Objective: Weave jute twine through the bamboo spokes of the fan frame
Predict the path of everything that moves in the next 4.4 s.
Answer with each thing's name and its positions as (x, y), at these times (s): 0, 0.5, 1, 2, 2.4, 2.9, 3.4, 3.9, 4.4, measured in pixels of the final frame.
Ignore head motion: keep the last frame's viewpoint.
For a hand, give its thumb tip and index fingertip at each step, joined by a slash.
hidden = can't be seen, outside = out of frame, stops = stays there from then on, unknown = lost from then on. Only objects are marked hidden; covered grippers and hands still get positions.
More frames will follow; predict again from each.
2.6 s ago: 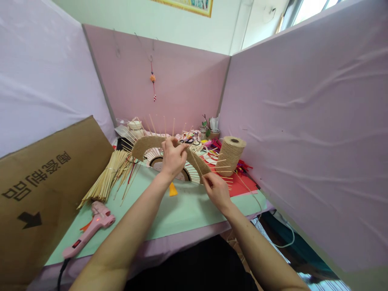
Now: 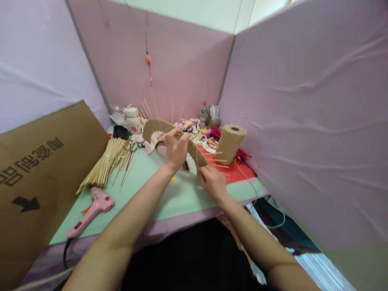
woven fan frame with bamboo spokes: (172, 145) (173, 142) (174, 142) (177, 143) stops
strand of jute twine: (198, 163) (201, 162) (205, 163) (232, 156) (208, 170) (212, 173) (228, 164) (213, 174) (212, 172)
left hand: (187, 138)/(190, 133) (194, 144)/(199, 141) (195, 144)/(200, 143) (199, 145)/(199, 145) (200, 145)/(201, 143) (201, 148)/(200, 142) (201, 148)/(200, 142) (202, 147)/(202, 141) (202, 163)/(206, 157)
right hand: (200, 170)/(200, 175) (203, 170)/(202, 172) (208, 170)/(204, 170) (235, 157)/(234, 160) (209, 177)/(208, 182) (214, 179)/(211, 181) (232, 164)/(230, 167) (211, 174)/(216, 180) (208, 175)/(213, 180)

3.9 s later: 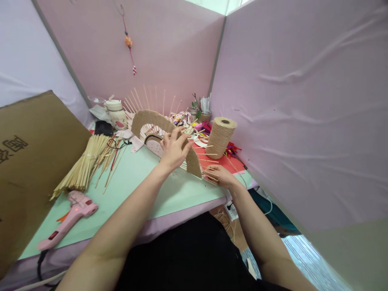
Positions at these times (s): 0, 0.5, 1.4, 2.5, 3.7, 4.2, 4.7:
left hand: (191, 143)/(191, 137) (191, 160)/(195, 154) (191, 157)/(196, 155) (189, 152)/(193, 151) (189, 152)/(193, 151) (190, 159)/(194, 153) (191, 163)/(195, 157)
right hand: (201, 170)/(207, 176) (198, 172)/(204, 177) (198, 171)/(203, 176) (198, 169)/(202, 173) (199, 172)/(206, 180) (193, 171)/(200, 177) (194, 170)/(200, 176)

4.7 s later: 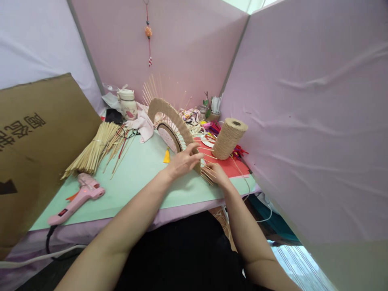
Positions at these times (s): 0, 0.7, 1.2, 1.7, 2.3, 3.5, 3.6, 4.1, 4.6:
woven fan frame with bamboo spokes: (173, 130) (168, 132) (167, 131) (165, 131) (165, 121) (166, 123) (170, 119) (181, 128) (184, 131)
strand of jute twine: (205, 165) (208, 169) (211, 174) (212, 172) (205, 157) (199, 152) (198, 152) (204, 167) (203, 168)
left hand: (197, 160)/(203, 154) (194, 157)/(194, 157) (194, 155)/(194, 155) (193, 154)/(193, 155) (192, 134)/(192, 135) (181, 137)/(189, 137) (184, 141)/(187, 137) (195, 151)/(194, 144) (197, 151)/(199, 147)
right hand: (199, 167)/(205, 174) (206, 168)/(212, 178) (214, 178)/(212, 176) (212, 172)/(215, 177) (205, 156)/(203, 155) (200, 153)/(195, 154) (199, 154)/(194, 160) (204, 169)/(203, 164) (202, 170)/(199, 165)

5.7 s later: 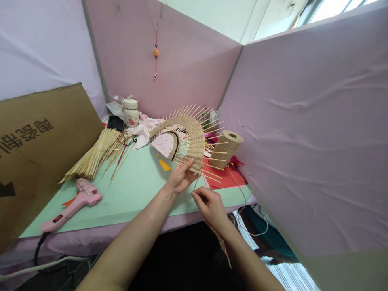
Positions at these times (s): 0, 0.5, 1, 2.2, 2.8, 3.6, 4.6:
woven fan frame with bamboo spokes: (183, 141) (185, 142) (187, 143) (189, 146) (188, 148) stops
strand of jute twine: (193, 190) (215, 174) (220, 171) (212, 165) (214, 165) (224, 180) (213, 168)
left hand: (195, 160)/(196, 157) (199, 167)/(200, 157) (201, 170)/(203, 163) (202, 172)/(205, 165) (206, 177)/(205, 175) stops
right hand: (194, 193)/(195, 201) (215, 173)/(215, 177) (221, 171)/(221, 175) (207, 159)/(206, 162) (216, 165)/(215, 167) (226, 180)/(226, 184) (214, 167)/(214, 171)

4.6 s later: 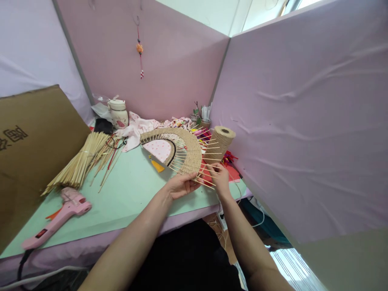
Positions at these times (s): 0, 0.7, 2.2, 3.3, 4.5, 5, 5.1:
woven fan frame with bamboo spokes: (179, 149) (179, 149) (178, 150) (170, 154) (164, 158) stops
strand of jute twine: (207, 166) (203, 163) (217, 159) hidden (191, 171) (205, 168) (205, 167)
left hand: (197, 174)/(200, 172) (196, 171)/(199, 167) (195, 174)/(197, 165) (179, 184)/(185, 171) (159, 183)/(175, 169) stops
right hand: (208, 165)/(209, 169) (203, 161)/(202, 165) (218, 158)/(218, 161) unknown

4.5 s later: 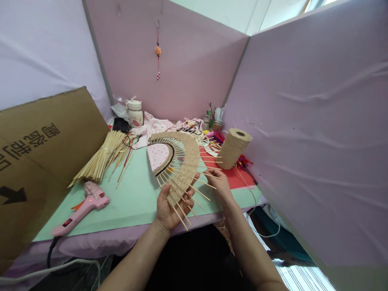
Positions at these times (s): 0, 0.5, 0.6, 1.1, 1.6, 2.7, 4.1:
woven fan frame with bamboo spokes: (179, 159) (179, 160) (179, 160) (178, 160) (178, 160) (178, 163) (162, 167)
strand of jute twine: (204, 173) (221, 172) (221, 170) (209, 169) (200, 165) (198, 164) (177, 158)
left hand: (174, 183)/(188, 170) (174, 184)/(187, 170) (174, 184)/(187, 170) (174, 184)/(189, 171) (174, 183)/(189, 172) (183, 212)/(175, 225) (176, 168)/(170, 151)
right hand: (203, 171)/(205, 174) (223, 172)/(227, 172) (224, 170)/(228, 169) (209, 167)/(208, 168) (195, 161)/(196, 164) (195, 162)/(198, 166) (178, 159)/(177, 161)

